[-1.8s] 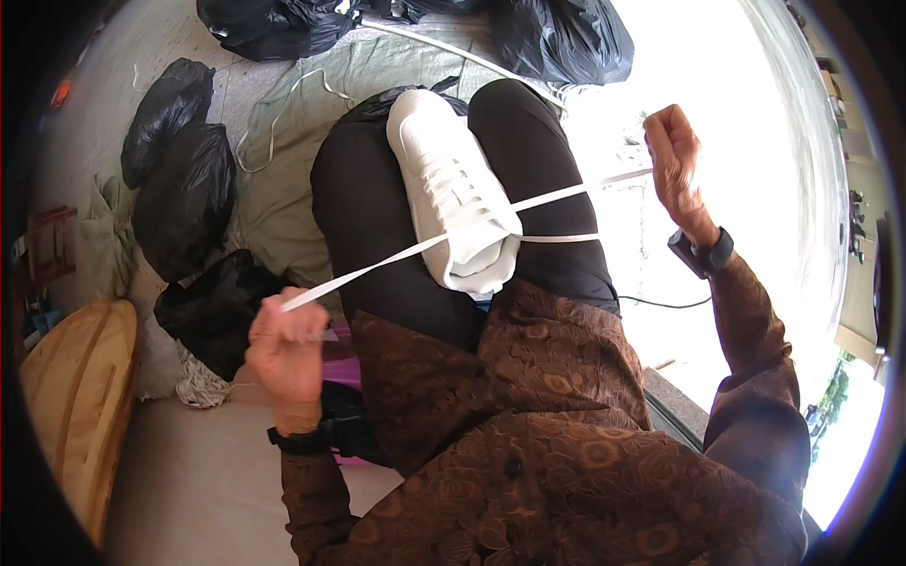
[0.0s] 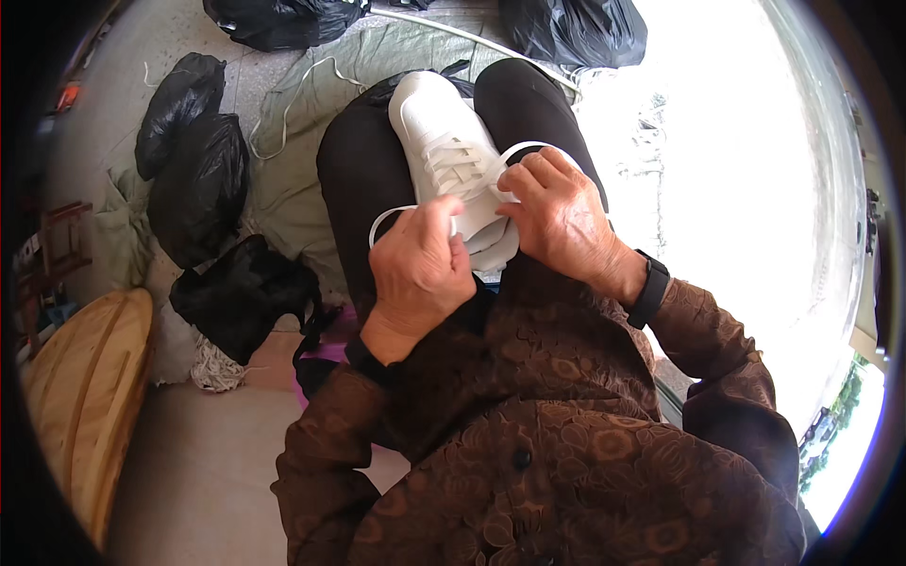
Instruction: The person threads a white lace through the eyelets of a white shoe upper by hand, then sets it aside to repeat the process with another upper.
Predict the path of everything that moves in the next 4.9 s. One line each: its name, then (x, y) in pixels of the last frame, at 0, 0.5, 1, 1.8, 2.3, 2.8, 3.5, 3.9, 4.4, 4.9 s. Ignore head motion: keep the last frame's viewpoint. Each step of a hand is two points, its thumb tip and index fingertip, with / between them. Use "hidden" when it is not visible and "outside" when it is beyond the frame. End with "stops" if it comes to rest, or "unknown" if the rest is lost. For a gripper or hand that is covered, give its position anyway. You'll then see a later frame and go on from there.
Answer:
white laced shoe upper: (447, 163) (446, 151) (463, 156) (469, 171) (448, 162) (442, 166) (438, 164) (449, 168) (448, 182) (431, 175)
white shoelace: (464, 177) (432, 162) (468, 182) (471, 196) (464, 196) (464, 203) (462, 204) (454, 198) (454, 197) (441, 189)
left hand: (450, 230)/(448, 206) (423, 244)/(432, 221) (472, 239)/(473, 240) (510, 358)/(511, 333) (448, 253)/(450, 256) (455, 268)/(470, 240) (502, 316)/(498, 310) (428, 256)/(401, 239) (461, 134)/(455, 109) (419, 156)/(415, 144)
right hand: (512, 202)/(511, 183) (486, 222)/(488, 208) (508, 265)/(516, 257) (519, 443)/(516, 426) (514, 243)/(515, 243) (477, 312)/(462, 304) (498, 201)/(499, 194) (516, 192)/(525, 182) (612, 308)/(611, 321) (603, 270)/(588, 267)

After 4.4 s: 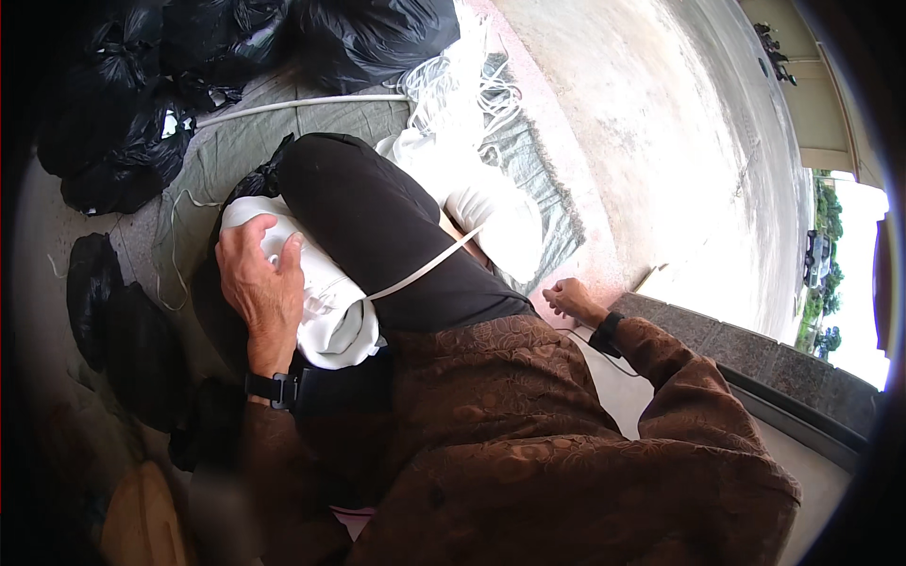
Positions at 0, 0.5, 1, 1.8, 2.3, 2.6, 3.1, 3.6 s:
white laced shoe upper: (309, 283) (295, 282) (310, 278) (254, 248) (219, 229) stops
white unlaced shoe upper: (498, 219) (498, 216) (540, 171) (301, 255) (357, 298) (426, 239) (496, 186) (496, 186)
white unlaced shoe upper: hidden (510, 234) (549, 179) (218, 330) (258, 352) (294, 313) (299, 289) (289, 296)
left hand: (291, 240)/(273, 222) (268, 283)/(259, 275) (327, 292)/(305, 279) (352, 348)/(296, 301) (366, 401)/(356, 328) (278, 358)/(292, 314) (229, 319)/(259, 287) (345, 377)/(280, 356)
right hand: (543, 288)/(549, 300) (521, 253)/(507, 255) (544, 204)/(545, 197) (400, 311)/(416, 254) (458, 341)/(478, 256) (494, 262)/(494, 213) (429, 322)/(397, 290) (389, 352)/(376, 346)

